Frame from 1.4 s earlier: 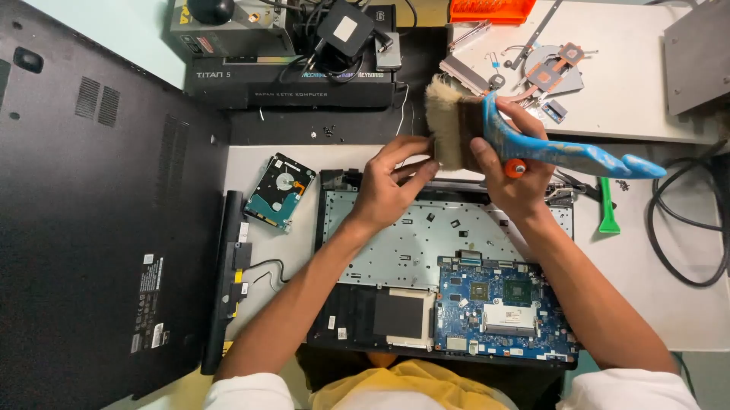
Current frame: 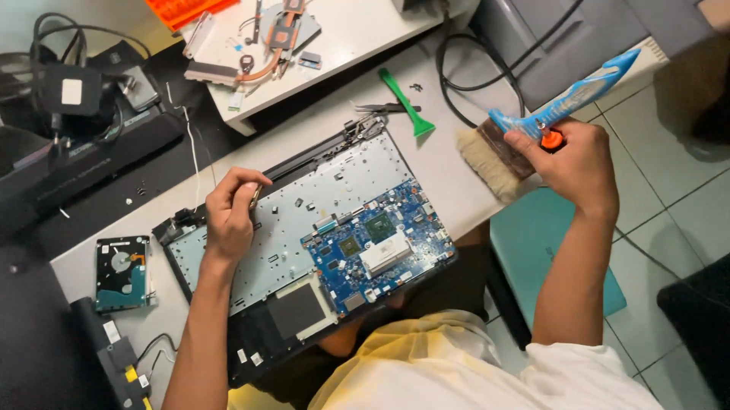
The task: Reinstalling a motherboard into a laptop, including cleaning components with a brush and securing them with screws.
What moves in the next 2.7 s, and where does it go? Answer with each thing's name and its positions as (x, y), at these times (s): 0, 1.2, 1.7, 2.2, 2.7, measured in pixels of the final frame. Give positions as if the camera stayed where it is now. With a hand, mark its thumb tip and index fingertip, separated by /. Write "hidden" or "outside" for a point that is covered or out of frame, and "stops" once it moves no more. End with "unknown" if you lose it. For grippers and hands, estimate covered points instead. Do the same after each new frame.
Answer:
blue-handled paintbrush: (522, 134) (516, 93) stops
orange and black screwdriver: (552, 140) (581, 140) (321, 190) (274, 168) (302, 147)
green RAM stick: (255, 196) (233, 185) (214, 196) (226, 190) (256, 174)
metal screwdriver bit: hidden hidden (292, 188) (257, 146) (290, 122)
left hand: (250, 183)/(268, 187) (226, 196)/(243, 168) (195, 186)/(227, 166) (206, 185)/(209, 172) (226, 179)/(228, 170)
right hand: (511, 136)/(552, 159) (550, 107)/(578, 107) (284, 204)/(284, 179) (238, 192)/(252, 183) (259, 165)/(264, 159)

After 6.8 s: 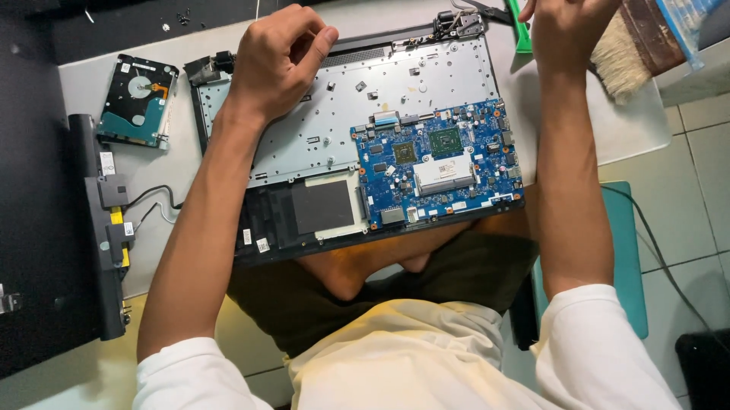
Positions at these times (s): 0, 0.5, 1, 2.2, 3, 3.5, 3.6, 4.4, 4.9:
orange and black screwdriver: hidden hidden hidden (525, 39) (486, 57) (529, 20) (537, 14) outside outside
green RAM stick: hidden hidden hidden (491, 24) (438, 151) stops
left hand: (332, 30)/(321, 47) (332, 32)/(321, 49) (330, 34)/(320, 49) (321, 26)/(302, 46) (320, 14)/(315, 29) (309, 5)/(310, 16) (316, 13)/(315, 23) (318, 20)/(315, 30) (321, 23)/(319, 33)

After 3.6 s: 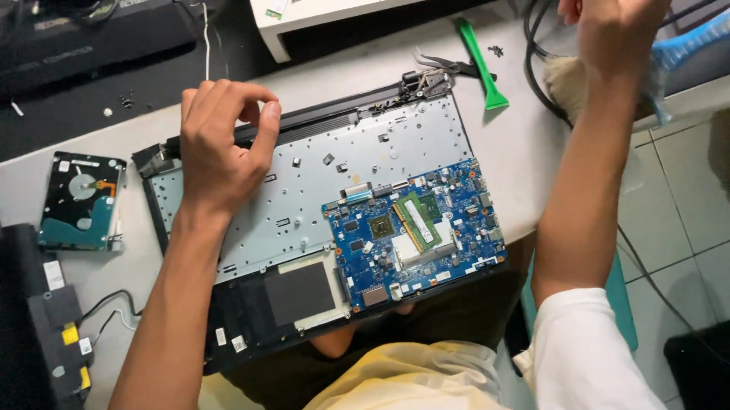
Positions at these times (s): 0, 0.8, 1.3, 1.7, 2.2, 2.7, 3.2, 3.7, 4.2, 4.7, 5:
orange and black screwdriver: (503, 77) (552, 17) (556, 17) (561, 16) (563, 15) (567, 16) (574, 17) (516, 41) (428, 87) (426, 92) (423, 96)
small black screw: hidden hidden hidden (484, 42) (496, 34) (501, 32) (509, 32) (422, 61) (337, 106) hidden hidden
metal screwdriver bit: hidden (493, 26) (492, 37) (492, 34) (504, 28) (511, 28) (517, 28) (429, 57) (345, 103) (347, 111) (347, 115)
left hand: (272, 103)/(272, 110) (275, 106)/(274, 115) (279, 108)/(277, 117) (282, 115)/(282, 121) (436, 77)/(435, 68) (508, 43)/(495, 32) (488, 51)/(487, 34) (423, 84)/(420, 53) (346, 132)/(342, 124) (336, 121)/(334, 120) (339, 126)/(335, 123)

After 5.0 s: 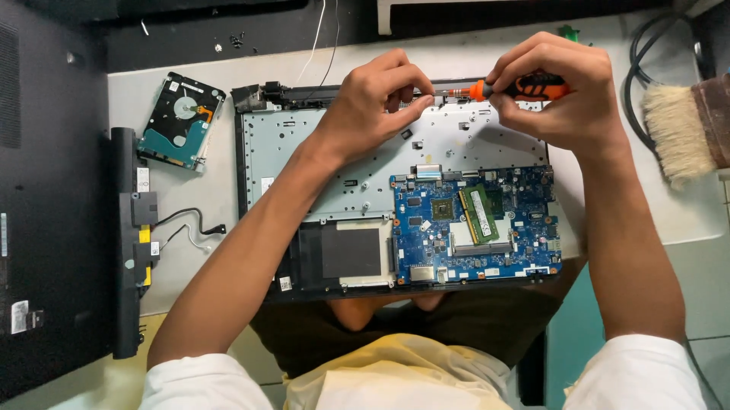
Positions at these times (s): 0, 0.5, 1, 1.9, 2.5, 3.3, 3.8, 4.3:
orange and black screwdriver: (525, 88) (557, 130) (594, 178) (449, 204) (433, 206) (670, 254) (655, 255) (635, 271)
metal screwdriver bit: (441, 92) (472, 145) (504, 200) (396, 227) (388, 225) (572, 271) (573, 271) hidden
left hand: (430, 102)/(428, 97) (423, 94)/(420, 94) (453, 136)/(449, 126) (436, 180)/(429, 156) (446, 181)/(433, 155) (431, 178)/(427, 158) stops

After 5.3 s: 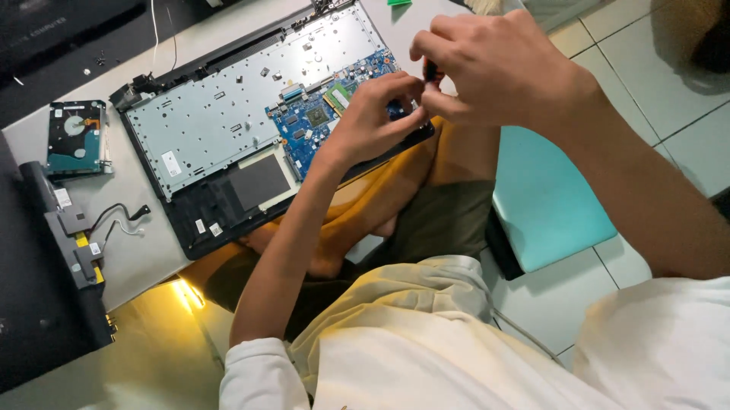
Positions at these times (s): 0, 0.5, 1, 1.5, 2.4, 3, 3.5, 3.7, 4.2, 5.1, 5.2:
orange and black screwdriver: (431, 71) (424, 77) (432, 75) (440, 73) (443, 87) (443, 93) (440, 112) (443, 107) (427, 108) (442, 92) (456, 78)
left hand: (431, 108)/(431, 105) (427, 111)/(430, 112) (439, 113)/(429, 97) (434, 109)/(431, 95) (402, 109)/(422, 92) (403, 111)/(417, 94) (413, 145)/(422, 97) (415, 143)/(422, 102) (414, 143)/(421, 103) (415, 140)/(422, 99) (418, 130)/(416, 95)
right hand: (420, 86)/(425, 59) (407, 89)/(424, 67) (398, 69)/(443, 54) (418, 85)/(443, 58) (431, 105)/(453, 74) (432, 110)/(446, 93) (441, 114)/(450, 114) (440, 112)/(457, 108) (439, 107)/(457, 99) (430, 100)/(460, 99) (438, 95)/(452, 87)

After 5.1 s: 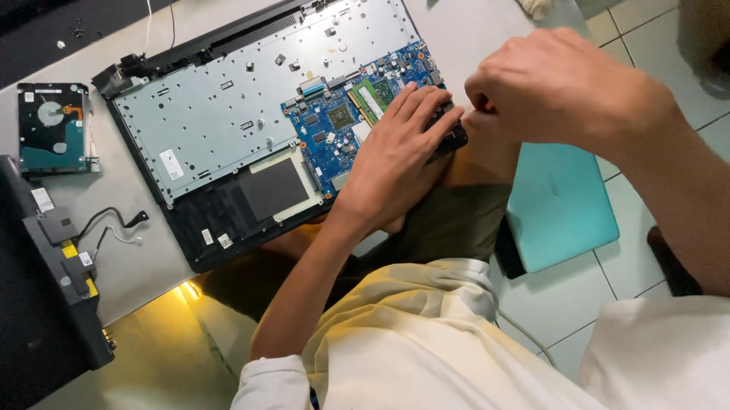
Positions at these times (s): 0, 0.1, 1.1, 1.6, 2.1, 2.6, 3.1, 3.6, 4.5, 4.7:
orange and black screwdriver: (484, 105) (503, 92) (397, 17) outside outside outside outside outside outside outside
metal screwdriver bit: hidden (462, 117) (327, 49) outside outside outside outside outside outside hidden
left hand: (447, 154)/(461, 111) (454, 146)/(457, 109) (313, 41)/(307, 31) outside outside outside outside outside outside outside
right hand: (470, 113)/(501, 113) (482, 110)/(496, 100) (383, 48)/(366, 13) outside outside outside outside outside outside outside

